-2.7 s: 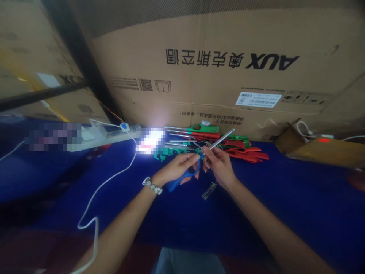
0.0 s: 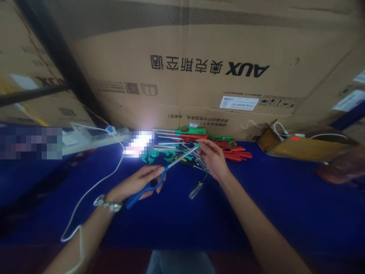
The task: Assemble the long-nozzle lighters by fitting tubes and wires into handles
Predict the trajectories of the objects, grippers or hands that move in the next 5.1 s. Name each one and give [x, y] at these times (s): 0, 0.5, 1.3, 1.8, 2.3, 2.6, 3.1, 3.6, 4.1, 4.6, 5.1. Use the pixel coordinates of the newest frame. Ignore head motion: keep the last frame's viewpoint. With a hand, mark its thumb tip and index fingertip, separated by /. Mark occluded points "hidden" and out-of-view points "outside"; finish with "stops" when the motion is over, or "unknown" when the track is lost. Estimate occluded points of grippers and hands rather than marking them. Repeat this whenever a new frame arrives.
blue long-nozzle lighter: [160, 176] [160, 175] [160, 176] [161, 176] [159, 177] [163, 176] [171, 166] [172, 161] [174, 160] [168, 162] [169, 161]
small green plastic collar: [197, 145] [195, 144] [198, 142] [197, 143] [197, 148] [196, 143] [195, 147] [194, 150] [188, 154] [180, 156] [167, 163]
left hand: [165, 168]/[164, 180] [164, 168]/[165, 180] [164, 168]/[165, 180] [165, 169]/[165, 181] [163, 169]/[163, 183] [169, 165]/[171, 177] [177, 163]/[174, 172] [174, 164]/[174, 165] [175, 164]/[174, 166] [173, 163]/[175, 155] [159, 144]/[170, 141]
right hand: [201, 144]/[198, 142] [194, 143]/[193, 139] [197, 145]/[195, 141] [198, 141]/[193, 139] [200, 146]/[193, 144] [195, 141]/[190, 141] [191, 149]/[188, 151] [194, 145]/[198, 153] [188, 151]/[187, 153] [174, 161]/[179, 159] [166, 165]/[168, 163]

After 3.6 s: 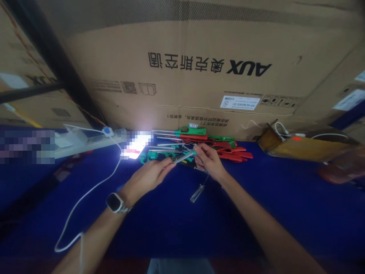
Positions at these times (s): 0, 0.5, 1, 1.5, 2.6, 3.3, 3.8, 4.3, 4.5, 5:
blue long-nozzle lighter: [172, 163] [175, 163] [168, 165] [169, 164] [177, 151] [178, 154] [174, 157] [180, 154] [174, 153] [178, 152]
small green plastic collar: [194, 152] [189, 156] [180, 158] [167, 166] [174, 146] [175, 149] [172, 150] [177, 146] [170, 146] [171, 137]
left hand: [174, 166]/[174, 167] [175, 166]/[174, 169] [173, 166]/[175, 157] [158, 146]/[169, 143] [173, 134]/[178, 142] [180, 141]/[181, 148] [171, 134]/[175, 146] [176, 137]/[182, 150] [172, 135]/[175, 143] [181, 140]/[182, 144]
right hand: [195, 147]/[199, 155] [189, 153]/[188, 155] [174, 164]/[180, 162] [165, 168]/[168, 166] [179, 165]/[179, 153] [179, 166]/[176, 159] [175, 165]/[175, 174] [182, 154]/[178, 172] [177, 160]/[175, 169] [177, 163]/[175, 175]

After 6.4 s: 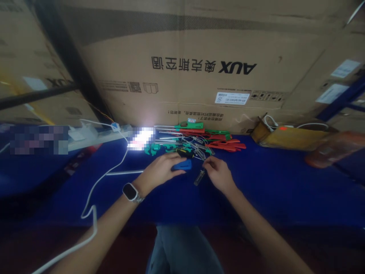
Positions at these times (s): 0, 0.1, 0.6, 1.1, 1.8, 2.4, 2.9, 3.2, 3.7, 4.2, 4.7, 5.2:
black and yellow screwdriver: [187, 154] [187, 154] [187, 154] [191, 155] [179, 129] [175, 138] [178, 137] [191, 134] [197, 134] [194, 135] [197, 133] [194, 135]
left hand: [185, 172]/[189, 159] [184, 172]/[186, 161] [183, 171]/[184, 161] [185, 162]/[185, 164] [170, 165]/[170, 161] [156, 155]/[160, 155] [157, 153]/[161, 152] [169, 148]/[167, 143] [176, 147]/[174, 146] [172, 150]/[173, 152] [181, 158]/[178, 151] [180, 163]/[180, 155]

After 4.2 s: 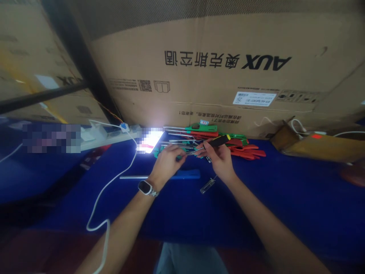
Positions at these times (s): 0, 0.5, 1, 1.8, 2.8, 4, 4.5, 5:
black and yellow screwdriver: [213, 144] [217, 142] [212, 143] [203, 143] [202, 141] [197, 142] [200, 145] [205, 146]
left hand: [184, 156]/[185, 158] [193, 165]/[190, 157] [192, 170]/[192, 161] stops
right hand: [204, 143]/[204, 144] [208, 141]/[208, 144] [203, 144]/[204, 144] [195, 146]/[197, 145] [195, 149]/[194, 144] [191, 155]/[194, 151] [188, 157]/[198, 156] [193, 156]/[192, 153]

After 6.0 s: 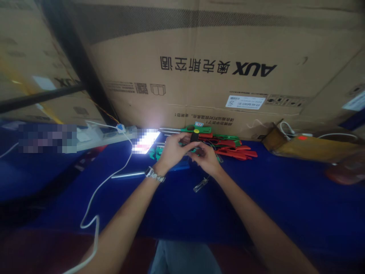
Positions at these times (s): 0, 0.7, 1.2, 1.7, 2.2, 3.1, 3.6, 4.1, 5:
left hand: [199, 143]/[196, 139] [184, 169]/[184, 160] [183, 169]/[185, 165] stops
right hand: [188, 153]/[190, 149] [182, 151]/[195, 149] [188, 148]/[188, 146] [183, 147]/[190, 144] [184, 148]/[193, 147] [190, 148]/[188, 147] [183, 148]/[192, 146] [185, 151]/[191, 150] [183, 147]/[192, 148]

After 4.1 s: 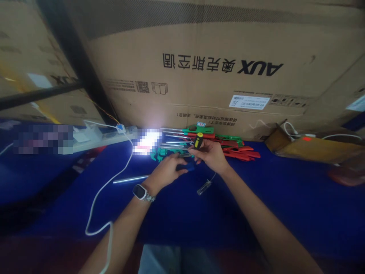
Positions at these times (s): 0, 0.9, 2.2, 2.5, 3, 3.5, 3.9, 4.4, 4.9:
blue long-nozzle lighter: [167, 172] [167, 172] [165, 172] [166, 171] [165, 171] [163, 172] [172, 156] [203, 142] [195, 126]
small green plastic collar: hidden hidden hidden hidden hidden [143, 176] [166, 161] [194, 142] [189, 126]
black and yellow screwdriver: [197, 145] [197, 145] [200, 145] [193, 145] [195, 144] [199, 169] [198, 171] [193, 169] [193, 169]
left hand: [187, 171]/[188, 166] [187, 171]/[187, 166] [184, 170]/[187, 164] [185, 170]/[187, 164] [185, 170]/[187, 164] [174, 173]/[177, 166] [185, 160]/[192, 151] [193, 146]/[200, 138] [176, 125]/[178, 125]
right hand: [189, 152]/[194, 151] [186, 148]/[195, 150] [194, 151]/[192, 149] [187, 154]/[189, 154] [185, 149]/[197, 153] [194, 167]/[202, 170] [193, 168]/[196, 162] [229, 140]/[227, 137] [212, 130]/[210, 121]

